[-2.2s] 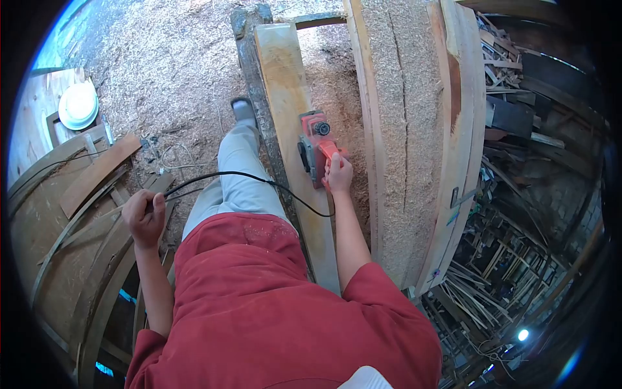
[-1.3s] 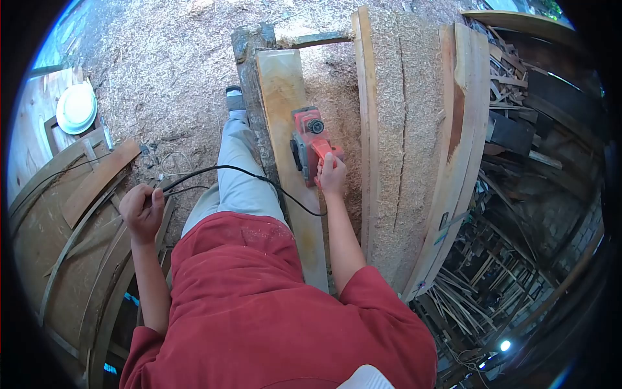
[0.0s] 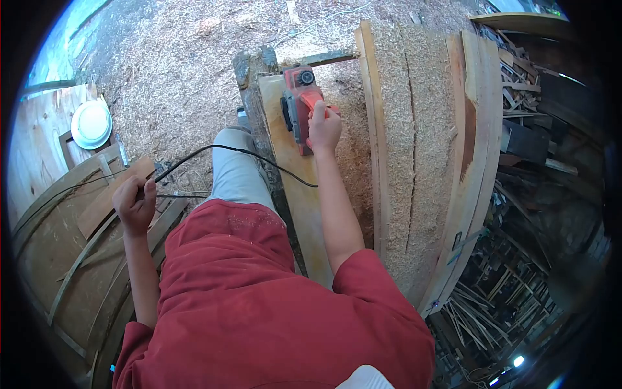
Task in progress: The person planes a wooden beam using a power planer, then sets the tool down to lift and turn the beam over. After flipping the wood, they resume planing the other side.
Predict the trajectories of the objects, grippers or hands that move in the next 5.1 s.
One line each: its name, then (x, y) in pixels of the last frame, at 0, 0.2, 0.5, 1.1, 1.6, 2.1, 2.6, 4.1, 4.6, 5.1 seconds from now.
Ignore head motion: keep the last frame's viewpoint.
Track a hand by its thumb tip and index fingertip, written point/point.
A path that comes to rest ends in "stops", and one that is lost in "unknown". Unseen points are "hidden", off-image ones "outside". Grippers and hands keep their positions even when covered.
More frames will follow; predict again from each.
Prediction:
red power planer: (302, 107) (298, 88) (292, 66) outside (271, 222) (304, 361) (328, 384) (350, 381) (356, 379) (355, 376)
black power cord: (233, 149) (223, 131) (206, 113) (147, 106) (149, 296) outside outside outside (335, 387) (341, 379)
left hand: (151, 177)/(144, 188) (139, 169)/(134, 181) (129, 152)/(124, 164) (88, 195)/(90, 207) (114, 310)/(117, 310) outside/(173, 387) outside outside outside (327, 381)/(324, 380)
right hand: (319, 102)/(311, 116) (315, 82)/(307, 97) (312, 55)/(301, 73) outside (317, 231)/(294, 223) (330, 375)/(318, 362) outside/(337, 382) (355, 382)/(353, 381) (361, 380)/(359, 378) (360, 376)/(358, 376)

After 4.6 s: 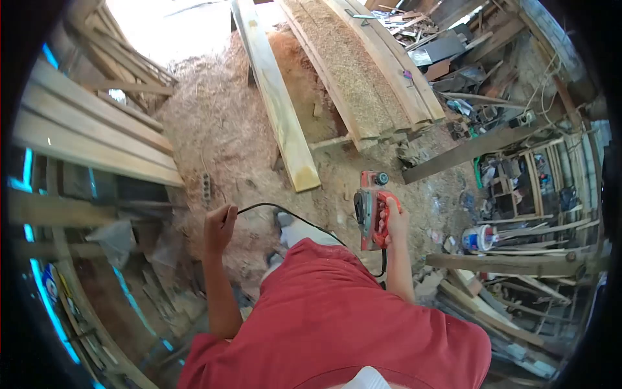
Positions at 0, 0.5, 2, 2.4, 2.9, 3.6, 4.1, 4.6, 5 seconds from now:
red power planer: (373, 210) (366, 204) (319, 215) (319, 214) (317, 209) (312, 196) (308, 183) (301, 167) (301, 161)
black power cord: (301, 219) (325, 227) (286, 228) (286, 222) (285, 216) (280, 193) (271, 168) (267, 138) (266, 123)
left hand: (235, 206)/(231, 219) (272, 207)/(266, 215) (235, 265)/(231, 275) (237, 258)/(233, 268) (238, 253)/(234, 263) (232, 225)/(229, 238) (223, 198)/(220, 210) (222, 161)/(218, 173) (225, 140)/(221, 150)
right hand: (389, 198)/(383, 206) (380, 193)/(375, 202) (326, 205)/(323, 216) (327, 206)/(324, 217) (325, 202)/(323, 212) (320, 190)/(318, 199) (315, 176)/(313, 186) (306, 158)/(306, 169) (308, 154)/(308, 163)

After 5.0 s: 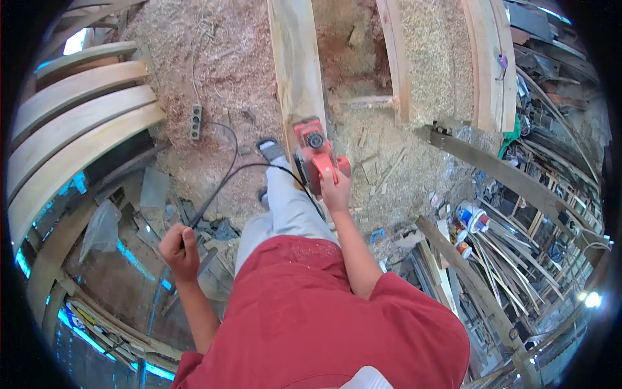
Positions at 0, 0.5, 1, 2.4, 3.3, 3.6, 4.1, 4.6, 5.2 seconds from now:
red power planer: (314, 156) (331, 159) (362, 202) (443, 96) stops
long pale wooden beam: (296, 60) (296, 60) (296, 60) (296, 60) (341, 33) (326, 62) (326, 64) (337, 18) (342, 26)
black power cord: (256, 164) (265, 190) (276, 221) (360, 152) (385, 140) stops
left hand: (185, 226)/(186, 239) (184, 252)/(185, 262) (211, 301)/(206, 302) (306, 225)/(302, 223) (294, 145)/(285, 131) (305, 137)/(290, 120) (319, 142)/(305, 125) (319, 137)/(304, 121) (310, 139)/(295, 127)
right hand: (326, 170)/(323, 176) (352, 175)/(342, 182) (389, 225)/(373, 227) (468, 96)/(459, 101) (330, 92)/(335, 75) (317, 97)/(328, 77) (329, 101)/(340, 77) stops

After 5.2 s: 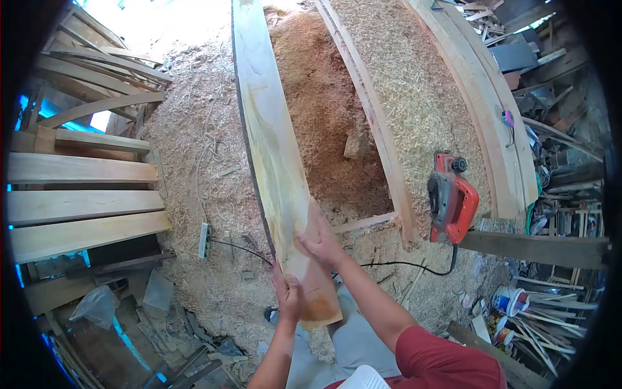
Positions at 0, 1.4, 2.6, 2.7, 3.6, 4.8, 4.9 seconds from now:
red power planer: (451, 199) (451, 199) (448, 197) (449, 199) hidden (335, 375) (331, 369)
long pale wooden beam: (274, 151) (245, 126) (313, 150) (318, 167) (246, 366) stops
black power cord: (392, 263) (392, 263) (392, 263) (392, 263) outside outside outside
left hand: (292, 279)/(277, 265) (285, 279)/(270, 262) (326, 290)/(313, 270) (327, 291)/(315, 272) outside outside outside
right hand: (300, 235)/(315, 202) (290, 240)/(306, 202) (461, 203)/(462, 201) (460, 207)/(460, 203) unknown

